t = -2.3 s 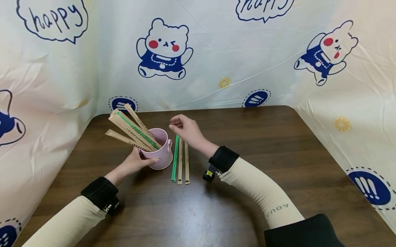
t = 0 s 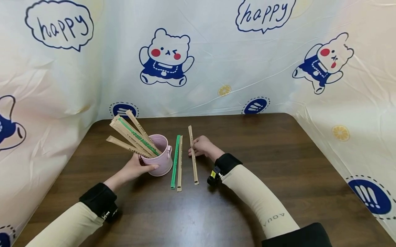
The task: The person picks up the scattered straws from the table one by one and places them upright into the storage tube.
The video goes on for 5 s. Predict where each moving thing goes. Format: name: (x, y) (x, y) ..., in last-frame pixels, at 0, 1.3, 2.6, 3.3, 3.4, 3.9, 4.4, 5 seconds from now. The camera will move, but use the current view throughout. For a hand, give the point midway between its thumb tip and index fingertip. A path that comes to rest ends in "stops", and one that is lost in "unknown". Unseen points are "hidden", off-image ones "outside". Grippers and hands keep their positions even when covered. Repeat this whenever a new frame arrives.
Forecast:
brown paper-wrapped straw: (193, 155) (159, 117) (151, 134) (151, 130) stops
right hand: (185, 145) (150, 116) (148, 142) (169, 126) (172, 131) (179, 153) stops

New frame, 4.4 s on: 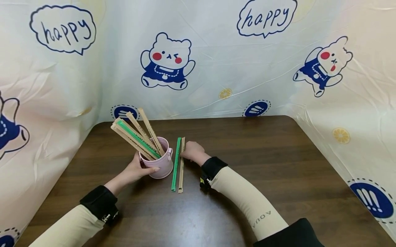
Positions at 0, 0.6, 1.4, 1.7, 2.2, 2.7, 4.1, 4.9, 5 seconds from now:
brown paper-wrapped straw: (182, 165) (188, 163) (190, 143) (189, 128) (179, 110) (158, 115) (153, 132) stops
right hand: (178, 156) (181, 155) (182, 133) (182, 119) (172, 105) (150, 113) (161, 129) (173, 142) (173, 144)

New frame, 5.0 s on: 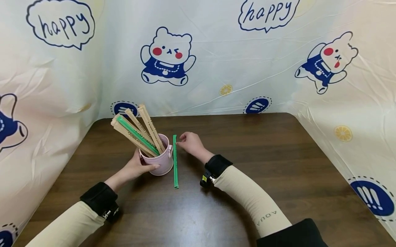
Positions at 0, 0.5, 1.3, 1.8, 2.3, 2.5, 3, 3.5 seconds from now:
green wrapped straw: (175, 161) (175, 161) (178, 161) (182, 148) (178, 101) (173, 93) (155, 121) (153, 134)
right hand: (173, 141) (172, 153) (170, 152) (173, 140) (170, 98) (164, 91) (146, 120) (146, 140)

